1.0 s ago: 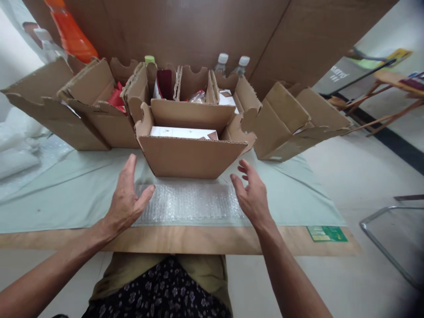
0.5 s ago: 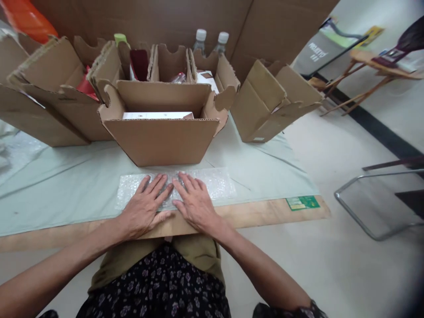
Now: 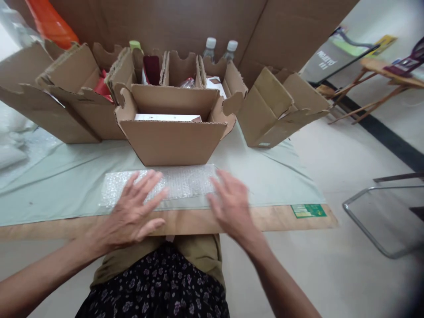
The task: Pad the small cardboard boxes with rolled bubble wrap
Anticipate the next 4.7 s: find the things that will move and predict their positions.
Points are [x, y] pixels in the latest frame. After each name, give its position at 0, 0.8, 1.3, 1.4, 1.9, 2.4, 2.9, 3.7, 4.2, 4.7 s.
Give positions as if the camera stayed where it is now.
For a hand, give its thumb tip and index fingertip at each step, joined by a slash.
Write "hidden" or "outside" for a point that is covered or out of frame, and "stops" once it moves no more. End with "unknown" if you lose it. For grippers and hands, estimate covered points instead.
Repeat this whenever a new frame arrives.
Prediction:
bubble wrap strip: [162, 187] [164, 187] [131, 199] [128, 201] [114, 183] [115, 183] [116, 183] [118, 190] [118, 195] [120, 190]
left hand: [160, 213]/[169, 187] [118, 183]/[117, 179] [120, 147]/[120, 128] [121, 157]/[122, 142] [114, 207]/[117, 187] [119, 224]/[114, 201] [113, 209]/[117, 198] [111, 208]/[117, 195] [114, 203]/[117, 191] [105, 204]/[97, 186]
right hand: [211, 193]/[208, 177] [207, 172]/[207, 172] [160, 232]/[154, 205] [157, 237]/[147, 225] [144, 203]/[148, 183] [143, 211]/[133, 211] [140, 211]/[132, 206] [137, 201]/[130, 194] [134, 199]/[129, 190] [137, 190]/[130, 186]

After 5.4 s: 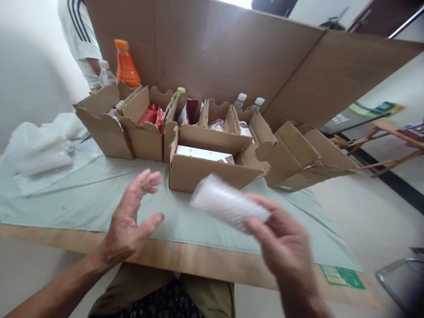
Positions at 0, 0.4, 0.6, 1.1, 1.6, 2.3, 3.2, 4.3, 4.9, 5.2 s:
small cardboard box with white carton: [213, 161] [213, 161] [213, 161] [213, 161] [221, 188] [213, 197] [311, 217] [294, 163] [300, 154] [300, 154]
small cardboard box with white carton: [253, 129] [253, 129] [253, 129] [253, 129] [253, 129] [253, 129] [253, 129] [253, 129] [253, 129] [253, 144]
bubble wrap strip: [229, 203] [248, 159] [239, 159] [241, 161] [241, 161] [241, 161] [241, 161] hidden hidden hidden
left hand: [162, 209]/[151, 171] [177, 193]/[171, 166] [175, 194]/[170, 167] [174, 193]/[166, 165] [183, 227]/[174, 194] [183, 227]/[175, 192] [245, 219]/[249, 191] [245, 226]/[254, 205] [245, 225]/[256, 207] [240, 211]/[247, 199]
right hand: [244, 212]/[243, 194] [253, 156]/[255, 160] [241, 159]/[243, 167] [285, 163]/[279, 162] [240, 223]/[244, 206] [242, 241]/[248, 221] unknown

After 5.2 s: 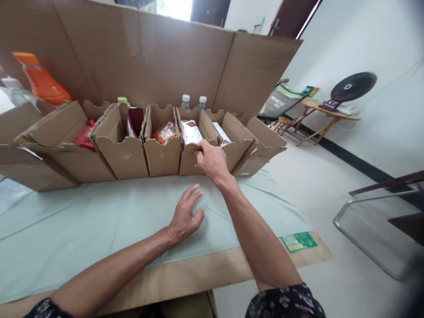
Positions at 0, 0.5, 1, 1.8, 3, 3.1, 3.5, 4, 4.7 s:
small cardboard box with white carton: [196, 141] [252, 239] [177, 183] [166, 170] stops
bubble wrap strip: outside outside outside outside [80, 283] [125, 288] [141, 253] [148, 254] [159, 235]
left hand: [199, 210]/[204, 196] [169, 246]/[162, 212] [146, 208]/[141, 191] [120, 212]/[123, 198] [97, 270]/[111, 253] [118, 273]/[131, 256] [120, 244]/[124, 207] [111, 245]/[113, 244] [137, 254]/[143, 237]
right hand: [198, 152]/[196, 149] [321, 297]/[343, 258] [211, 209]/[210, 192] [195, 199]/[198, 201] [179, 261]/[183, 206] [168, 274]/[170, 210] [155, 245]/[153, 239] [193, 226]/[200, 229] [156, 249]/[151, 234]

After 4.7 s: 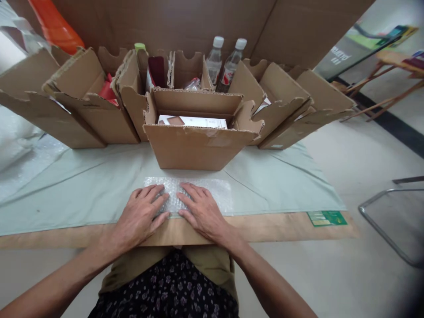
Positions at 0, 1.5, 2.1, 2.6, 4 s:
bubble wrap strip: [188, 196] [147, 207] [142, 190] [145, 192] [126, 195]
left hand: [167, 209]/[170, 197] [148, 241]/[152, 214] [143, 214]/[142, 193] [142, 212]/[146, 202] [108, 207]/[99, 192]
right hand: [183, 208]/[179, 195] [165, 238]/[160, 227] [166, 222]/[152, 217] [161, 211]/[157, 203] [148, 194]/[144, 190]

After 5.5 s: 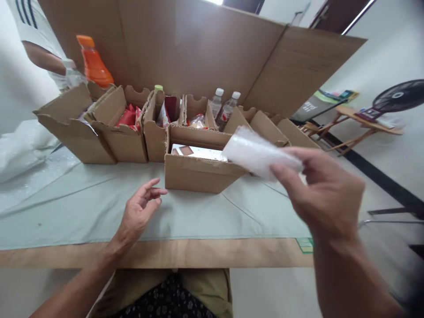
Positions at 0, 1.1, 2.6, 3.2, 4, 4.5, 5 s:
small cardboard box with white carton: [202, 161] [202, 161] [249, 183] [252, 174] [246, 169] [230, 137] [230, 137]
bubble wrap strip: [260, 155] hidden hidden hidden [240, 193] hidden hidden
left hand: [161, 199]/[159, 183] [173, 183]/[162, 157] [207, 186]/[199, 165] [218, 214]/[219, 181] [214, 209]/[215, 177] [210, 205]/[213, 181] [209, 205]/[214, 185]
right hand: [267, 165]/[267, 157] [241, 180]/[241, 169] [255, 224]/[269, 208] [253, 208]/[253, 202] [237, 205]/[245, 204] [231, 174]/[232, 172] [226, 176]/[223, 169]

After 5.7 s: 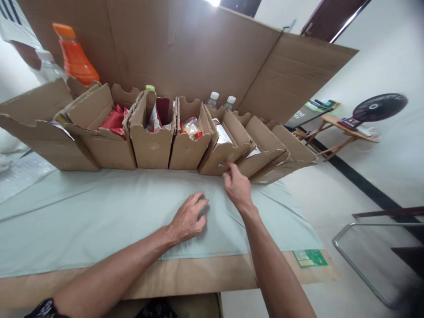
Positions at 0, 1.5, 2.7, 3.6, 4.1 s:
small cardboard box with biscuit packet: [189, 134] [240, 244] [221, 168] stops
flat bubble wrap sheet: [24, 175] [24, 175] [24, 175] [32, 202] [20, 210]
crumpled bubble wrap: [4, 150] [4, 150] [4, 150] [4, 150] outside
left hand: [201, 217]/[210, 203] [175, 268]/[165, 223] [159, 218]/[158, 190] [20, 223]/[31, 219] outside
right hand: [228, 175]/[227, 164] [293, 315]/[304, 273] [219, 210]/[225, 200] unknown

